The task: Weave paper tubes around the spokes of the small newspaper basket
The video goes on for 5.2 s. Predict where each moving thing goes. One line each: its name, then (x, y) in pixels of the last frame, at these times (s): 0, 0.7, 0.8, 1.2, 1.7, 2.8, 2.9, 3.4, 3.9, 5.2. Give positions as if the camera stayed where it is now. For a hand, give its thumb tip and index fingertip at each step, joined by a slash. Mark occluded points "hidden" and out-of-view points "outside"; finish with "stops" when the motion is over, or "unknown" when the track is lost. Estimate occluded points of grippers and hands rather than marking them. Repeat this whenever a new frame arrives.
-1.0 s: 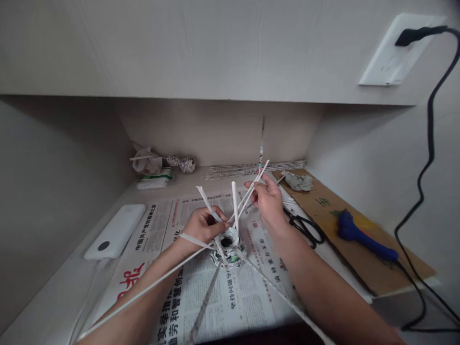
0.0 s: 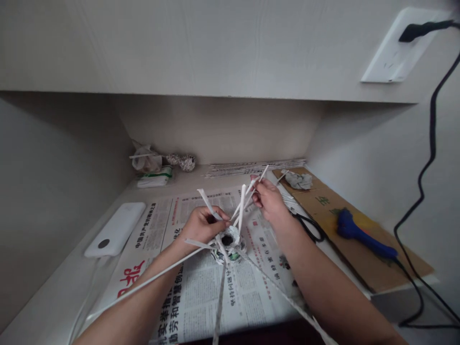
small woven newspaper basket with paper tube spokes: (228, 244) (224, 229) (223, 228) (223, 229) (221, 229) (221, 227) (219, 227) (220, 230) stops
left hand: (233, 224)/(229, 222) (221, 209)/(219, 207) (220, 208)/(219, 207) (220, 210)/(221, 209) (221, 208)/(220, 207) (220, 206)/(217, 204) (219, 205)/(216, 203) (222, 209)/(221, 206) (223, 207)/(219, 209) (223, 214)/(224, 206)
right hand: (250, 179)/(252, 179) (225, 210)/(224, 202) (224, 204)/(224, 203) (223, 204)/(223, 206) (223, 208)/(223, 205) (225, 199)/(231, 219) (225, 199)/(234, 225) (227, 210)/(222, 210) (226, 211)/(224, 213) (227, 213)/(222, 215)

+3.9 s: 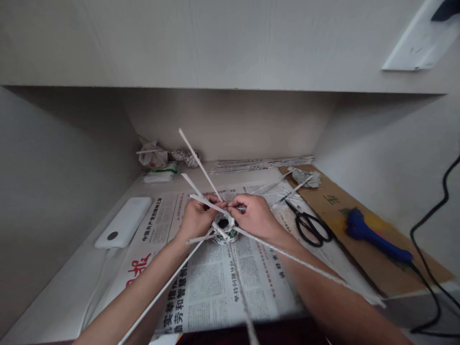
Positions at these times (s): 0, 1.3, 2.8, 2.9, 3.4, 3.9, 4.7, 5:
right hand: (231, 207)/(228, 210) (232, 210)/(227, 211) (232, 206)/(224, 203) (229, 209)/(225, 208) (229, 209)/(229, 212) (229, 202)/(231, 206) (231, 195)/(233, 205) (228, 204)/(226, 204)

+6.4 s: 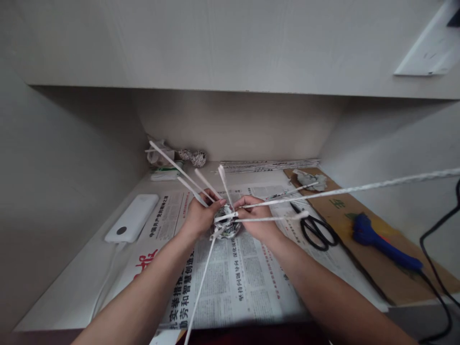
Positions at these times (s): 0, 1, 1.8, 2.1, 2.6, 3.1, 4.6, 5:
left hand: (225, 201)/(222, 203) (227, 204)/(226, 205) (228, 206)/(228, 200) (219, 197)/(219, 191) (226, 203)/(227, 199) (227, 204)/(225, 202) (226, 206)/(231, 203) (227, 206)/(231, 202)
right hand: (235, 211)/(233, 210) (232, 203)/(233, 207) (231, 204)/(232, 206) (230, 211)/(227, 209) (231, 208)/(231, 212) (235, 201)/(237, 192) (234, 201)/(236, 190) (237, 195)/(233, 195)

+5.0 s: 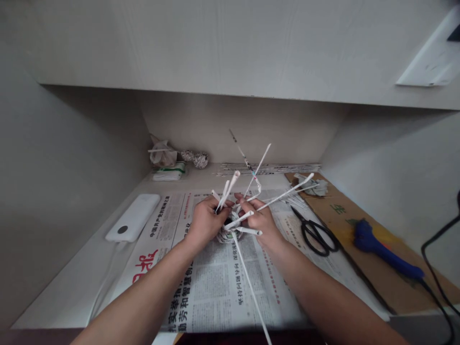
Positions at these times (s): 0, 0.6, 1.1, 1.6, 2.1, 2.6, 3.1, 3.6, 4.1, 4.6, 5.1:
small woven newspaper basket with paper tube spokes: (229, 227) (229, 229) (229, 232) (230, 237) (230, 237) (235, 240) (238, 237) (232, 229) (231, 228) (231, 233) (231, 234)
left hand: (228, 208)/(233, 205) (222, 232)/(234, 204) (225, 215)/(231, 207) (232, 217)/(229, 212) (233, 218)/(230, 212) (239, 219)/(236, 216) unknown
right hand: (239, 198)/(234, 197) (238, 202)/(233, 197) (236, 203)/(232, 205) (234, 206)/(229, 207) (233, 207)/(233, 208) (231, 209)/(229, 208) (264, 185)/(257, 189) (232, 207)/(236, 208) (232, 207)/(235, 209) stops

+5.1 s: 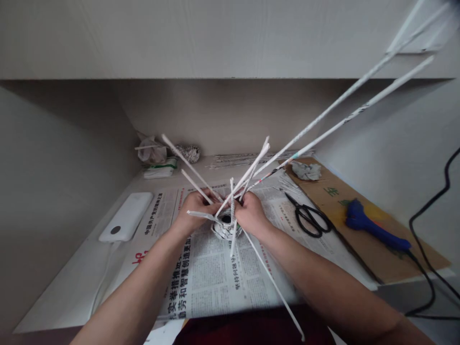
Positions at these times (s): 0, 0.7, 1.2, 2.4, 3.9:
small woven newspaper basket with paper tube spokes: (225, 224) (225, 222) (220, 212) (226, 212) (226, 213)
left hand: (228, 207)/(223, 203) (225, 201)/(221, 201) (217, 194)/(215, 195) (221, 194)/(219, 195) (227, 194)/(224, 191)
right hand: (228, 199)/(227, 199) (230, 191)/(228, 195) (228, 209)/(224, 201) (230, 196)/(228, 194) (228, 197)/(227, 196)

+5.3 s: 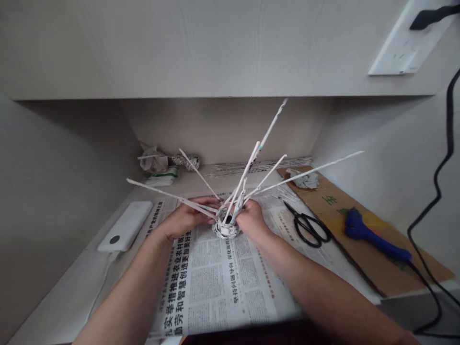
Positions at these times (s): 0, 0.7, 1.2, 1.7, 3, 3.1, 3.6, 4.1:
left hand: (216, 219)/(221, 204) (224, 208)/(218, 210) (221, 206)/(215, 201) (225, 208)/(222, 207) (228, 208)/(225, 207) (227, 210)/(224, 208) (223, 205)/(219, 205) (225, 206)/(219, 209)
right hand: (227, 206)/(225, 205) (225, 208)/(224, 209) (226, 206)/(227, 210) (229, 203)/(230, 206) (228, 207)/(226, 205) (227, 206)/(227, 204) (231, 195)/(230, 203) (225, 206)/(226, 208)

